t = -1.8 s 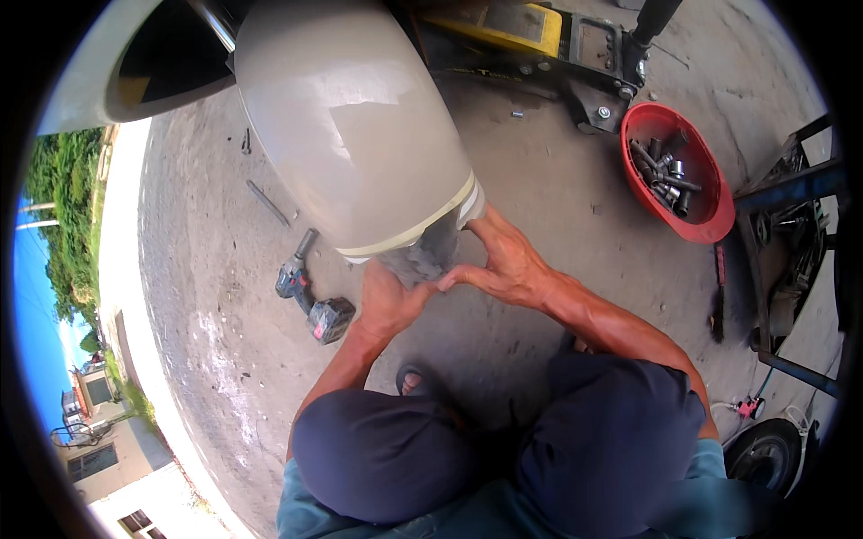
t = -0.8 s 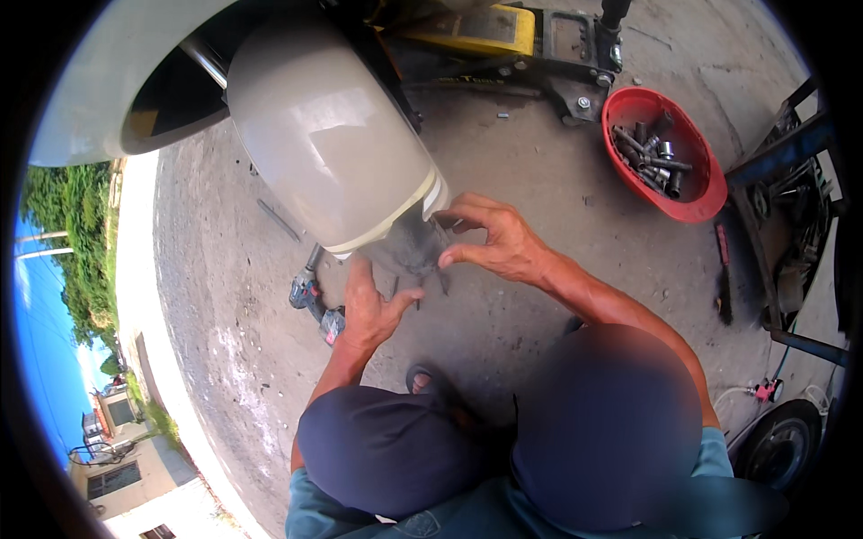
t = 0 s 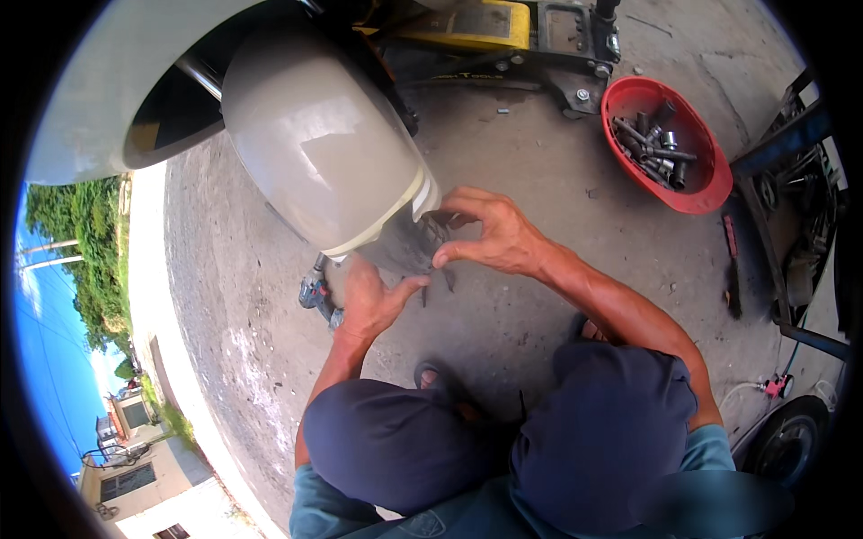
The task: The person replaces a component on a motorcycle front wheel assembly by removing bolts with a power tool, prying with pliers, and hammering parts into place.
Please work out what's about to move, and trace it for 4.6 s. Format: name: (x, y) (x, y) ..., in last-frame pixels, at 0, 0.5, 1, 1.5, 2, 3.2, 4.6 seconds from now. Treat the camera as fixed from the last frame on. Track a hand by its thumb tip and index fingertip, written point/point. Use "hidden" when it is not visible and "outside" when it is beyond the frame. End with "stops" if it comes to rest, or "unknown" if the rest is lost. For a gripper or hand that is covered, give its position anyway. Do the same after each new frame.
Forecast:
front wheel with black tire and silver rim: (399, 241) (401, 239) (401, 240) (398, 237) (396, 239) (406, 239) (416, 239)
left hand: (424, 281)/(396, 243) (426, 281)/(399, 244) (426, 282)/(407, 247) (431, 282)/(397, 239) (408, 273)/(377, 231) (430, 280)/(417, 245) (437, 275)/(398, 224)
right hand: (439, 265)/(434, 214) (439, 260)/(433, 210) (434, 260)/(430, 208) (426, 266)/(424, 205) (415, 256)/(423, 205) (439, 269)/(429, 212) (440, 262)/(433, 204)

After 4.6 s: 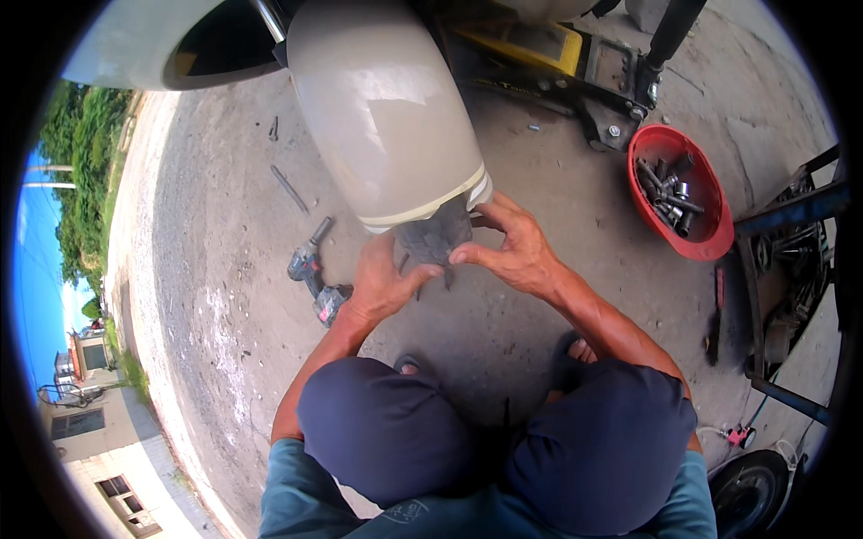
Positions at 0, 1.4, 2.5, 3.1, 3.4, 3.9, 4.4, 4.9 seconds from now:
front wheel with black tire and silver rim: (431, 232) (464, 140) (426, 160) (433, 157) (431, 159) (434, 155) (422, 157) (446, 148)
left hand: (443, 271)/(413, 214) (467, 274)/(458, 235) (488, 267)/(432, 200) (486, 266)/(429, 203) (487, 270)/(424, 207) (482, 263)/(428, 206) (480, 263)/(426, 208) unknown
right hand: (453, 259)/(455, 201) (551, 260)/(579, 206) (490, 248)/(534, 169) (506, 262)/(545, 182) (507, 255)/(536, 187) (511, 252)/(543, 194) (495, 246)/(534, 167) (512, 249)/(542, 196)

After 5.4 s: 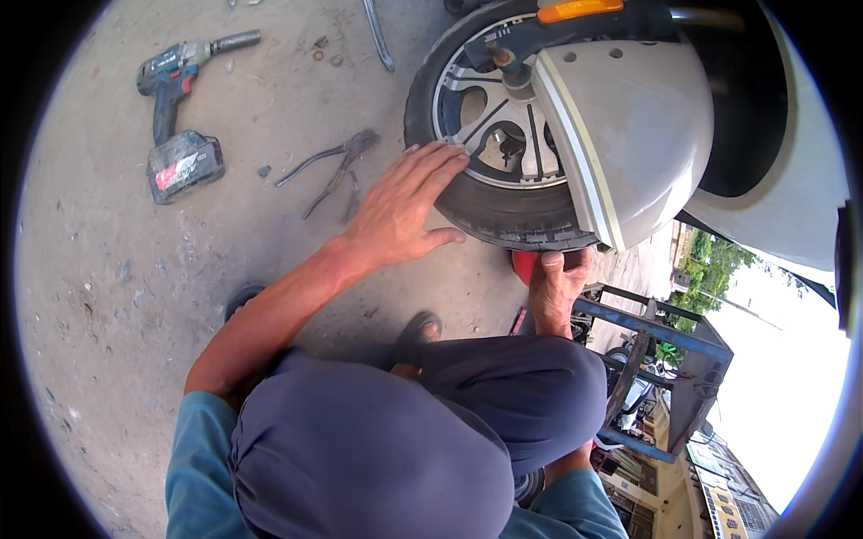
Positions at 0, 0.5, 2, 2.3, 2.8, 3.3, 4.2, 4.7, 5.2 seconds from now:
front wheel with black tire and silver rim: (506, 121) (502, 121) (417, 66) (427, 72) (418, 70) (410, 65) (467, 199) (486, 142) (500, 128)
left hand: (453, 239)/(466, 157) (458, 249)/(472, 157) (348, 33)/outside (371, 12)/outside (345, 6)/outside (307, 32)/outside (439, 228)/(446, 155) (445, 243)/(468, 175) (440, 238)/(455, 168)
right hand: (545, 259)/(563, 217) (517, 265)/(531, 228) (438, 287)/(450, 239) (438, 285)/(448, 239) (442, 284)/(451, 238) (441, 287)/(448, 243) (479, 273)/(505, 203) (502, 249)/(515, 209) (509, 265)/(529, 222)

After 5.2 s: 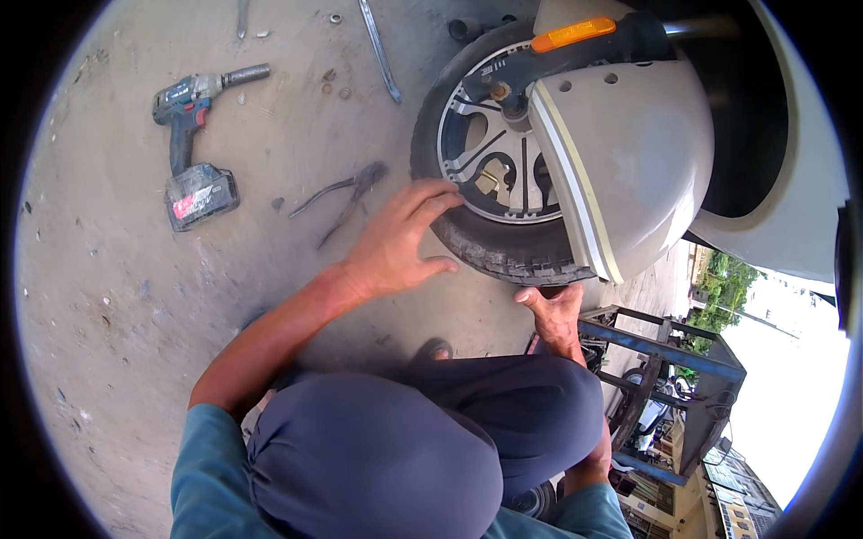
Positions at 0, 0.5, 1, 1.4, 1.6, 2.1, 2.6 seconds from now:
front wheel with black tire and silver rim: (504, 159) (507, 156) (507, 155) (508, 156) (509, 159) (502, 156) (465, 216)
left hand: (448, 269)/(460, 201) (438, 264)/(445, 197) (440, 265)/(446, 202) (446, 267)/(456, 211) (448, 261)/(462, 217) (454, 251)/(468, 227) (413, 230)/(441, 199)
right hand: (514, 294)/(536, 250) (530, 293)/(553, 247) (561, 290)/(573, 252) (537, 291)/(562, 252) (532, 287)/(560, 251) (530, 289)/(555, 254) (513, 288)/(530, 249)

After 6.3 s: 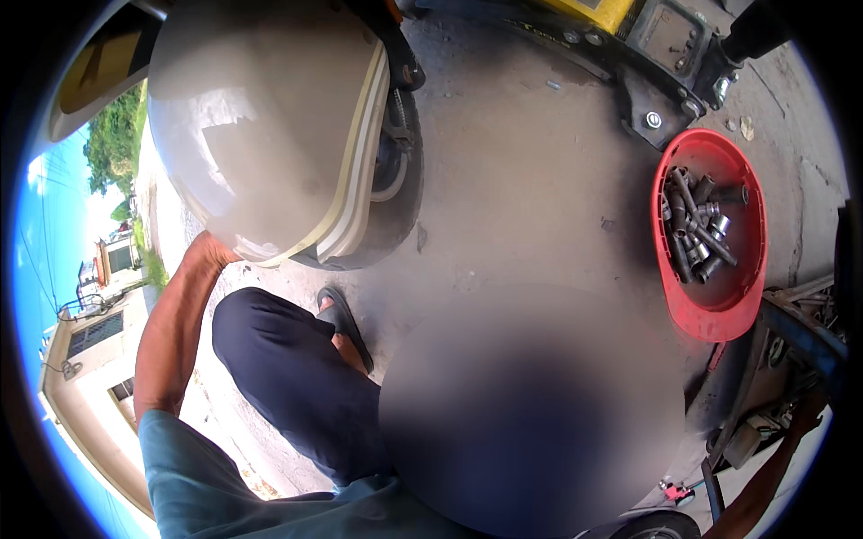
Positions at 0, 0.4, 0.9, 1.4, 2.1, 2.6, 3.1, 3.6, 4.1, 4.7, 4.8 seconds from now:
front wheel with black tire and silver rim: (386, 182) (399, 179) (404, 170) (410, 129) (406, 121) (403, 142) (408, 149) (399, 137) (409, 132) stops
ball-peen hammer with wooden handle: hidden hidden (743, 450) (524, 375) (394, 282) (370, 255) (378, 258) (322, 198) (309, 173) (322, 165) (301, 177)
left hand: (273, 232)/(279, 210) (285, 250)/(298, 216) (356, 223)/(382, 175) (373, 260)/(390, 212) (386, 308)/(401, 284) (380, 266)/(382, 262) (389, 272)/(388, 269) (334, 195)/(335, 199) (323, 166)/(322, 175) (330, 166)/(328, 175) (314, 169)/(315, 177)

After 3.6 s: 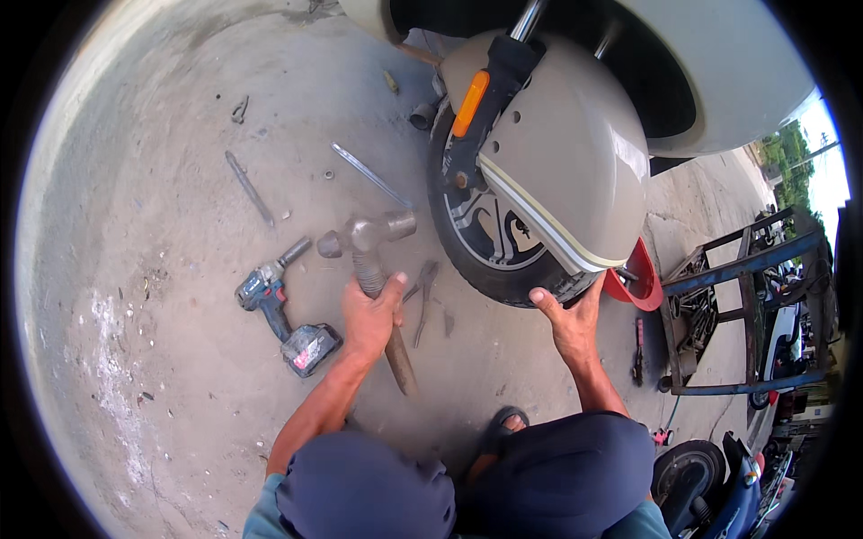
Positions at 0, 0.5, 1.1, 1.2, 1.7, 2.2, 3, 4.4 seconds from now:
ball-peen hammer with wooden handle: (372, 280) (370, 247) (396, 238) (362, 249) (407, 231) (392, 240) (346, 245) (354, 251)
left hand: (404, 274)/(393, 281) (407, 238)/(395, 250) (418, 239)/(406, 250) (401, 239)/(389, 251) (430, 229)/(413, 239) (419, 237)/(404, 248) (403, 230)/(393, 242) (417, 234)/(402, 243)
right hand: (531, 291)/(585, 245) (541, 293)/(587, 253) (538, 295)/(581, 253) (541, 292)/(588, 251) (546, 288)/(588, 250) (551, 281)/(595, 244) (554, 273)/(596, 242) (552, 269)/(594, 239)

